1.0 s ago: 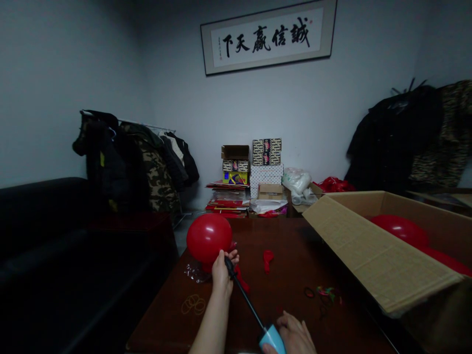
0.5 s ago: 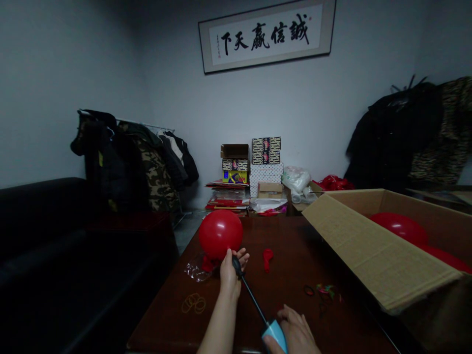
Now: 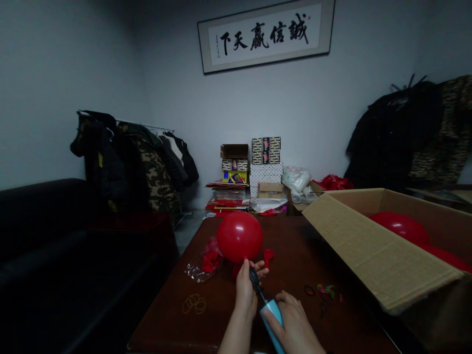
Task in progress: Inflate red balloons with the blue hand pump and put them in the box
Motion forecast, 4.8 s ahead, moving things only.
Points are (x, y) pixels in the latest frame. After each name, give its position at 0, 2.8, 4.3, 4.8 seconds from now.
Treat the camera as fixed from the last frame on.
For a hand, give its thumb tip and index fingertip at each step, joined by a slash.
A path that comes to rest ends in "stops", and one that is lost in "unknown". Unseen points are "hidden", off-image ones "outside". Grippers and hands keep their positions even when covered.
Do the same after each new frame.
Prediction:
red balloon: (240, 236) (217, 232) (215, 235) (209, 237)
blue hand pump: (271, 317) (269, 327) (267, 330) hidden
left hand: (248, 257)/(252, 266) (233, 248)/(237, 254) (224, 249)/(228, 255) (224, 249)/(227, 253)
right hand: (267, 309)/(271, 305) (267, 326)/(270, 320) (267, 338)/(273, 319) unknown

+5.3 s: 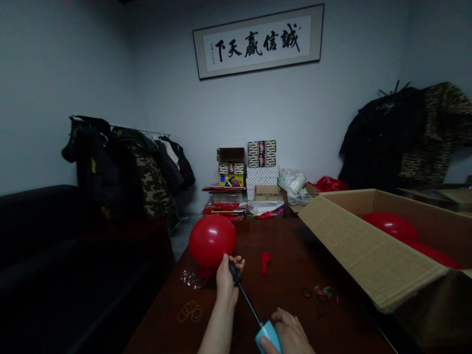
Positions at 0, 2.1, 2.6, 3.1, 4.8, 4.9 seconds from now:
red balloon: (212, 241) (217, 235) (221, 238) (238, 237) (223, 242) (226, 243)
blue hand pump: hidden hidden (266, 319) (261, 308) hidden (269, 328)
left hand: (227, 254)/(231, 260) (223, 252)/(227, 257) (239, 253)/(243, 260) (244, 256)/(248, 265) (237, 254)/(239, 261) (241, 255)/(244, 263)

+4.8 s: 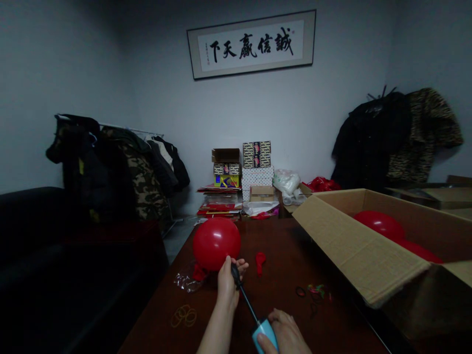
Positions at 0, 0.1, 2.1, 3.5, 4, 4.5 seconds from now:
red balloon: (217, 244) (221, 245) (218, 238) (200, 233) (207, 236) (211, 242)
left hand: (231, 255)/(234, 262) (235, 256)/(238, 264) (229, 256)/(232, 263) (211, 249)/(214, 255) (214, 251)/(218, 257) (230, 256)/(234, 264)

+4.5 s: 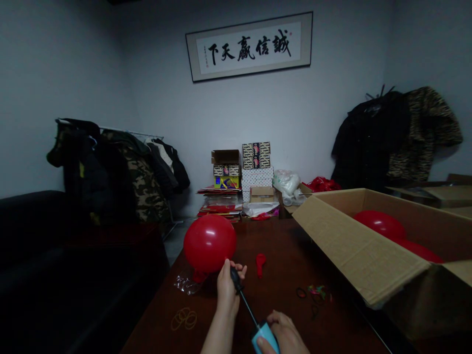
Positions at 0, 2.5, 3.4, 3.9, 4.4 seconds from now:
red balloon: (210, 244) (209, 233) (224, 243) (208, 239) (197, 248)
blue hand pump: (263, 336) (263, 336) (261, 320) (262, 339) hidden
left hand: (229, 258)/(233, 266) (224, 251)/(229, 260) (240, 263)/(243, 272) (216, 257)/(218, 262) (218, 256)/(221, 260)
right hand: (260, 337)/(265, 329) (258, 338)/(263, 333) (259, 317)/(262, 310) (257, 343)/(267, 341) unknown

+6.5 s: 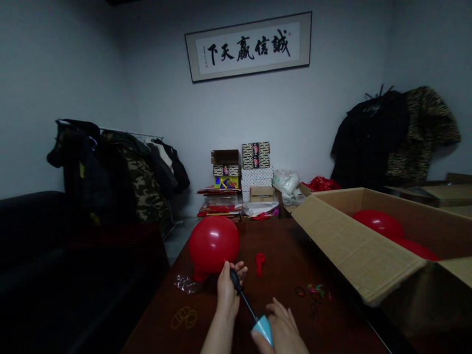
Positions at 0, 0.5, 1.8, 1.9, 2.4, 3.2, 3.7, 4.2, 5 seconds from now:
red balloon: (214, 244) (233, 246) (212, 242) (195, 233) (245, 251) (235, 248) (217, 257) (236, 254) (242, 254)
blue hand pump: (260, 328) (258, 319) (262, 339) (266, 333) (275, 320) (279, 300) (277, 296) (288, 305) (288, 305)
left hand: (230, 260)/(232, 268) (242, 267)/(245, 278) (226, 269)/(228, 276) (216, 263)/(217, 272) (234, 282)/(238, 295) (233, 288)/(238, 301) (235, 288)/(239, 304) (247, 288)/(251, 300) (254, 285)/(258, 294)
right hand: (256, 333)/(262, 323) (253, 313)/(260, 304) (265, 340)/(264, 337) unknown

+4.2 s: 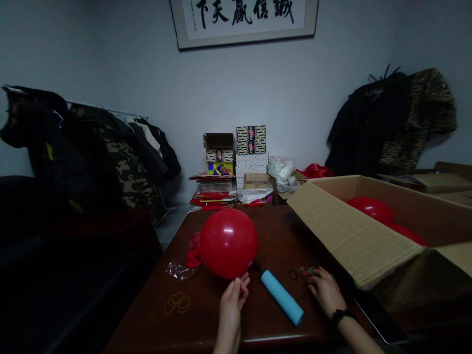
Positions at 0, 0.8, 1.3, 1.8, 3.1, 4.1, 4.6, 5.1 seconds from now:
red balloon: (229, 243) (234, 243) (241, 241) (247, 239) (265, 230) (272, 229) (265, 218) (257, 225)
small rubber band: hidden hidden hidden (299, 273) (284, 256) (287, 257) (282, 254) (279, 252)
left hand: (239, 278)/(244, 289) (247, 275)/(251, 283) (251, 273)/(256, 285) (256, 270)/(262, 282) (275, 250)/(279, 261) (284, 250)/(288, 263) (281, 250)/(286, 256) (270, 248)/(278, 254)
right hand: (313, 286)/(307, 284) (300, 267)/(302, 264) (303, 267)/(305, 270) (298, 267)/(302, 268) (286, 257)/(285, 258) (292, 256)/(290, 258) (285, 253)/(284, 255) (284, 251)/(281, 254)

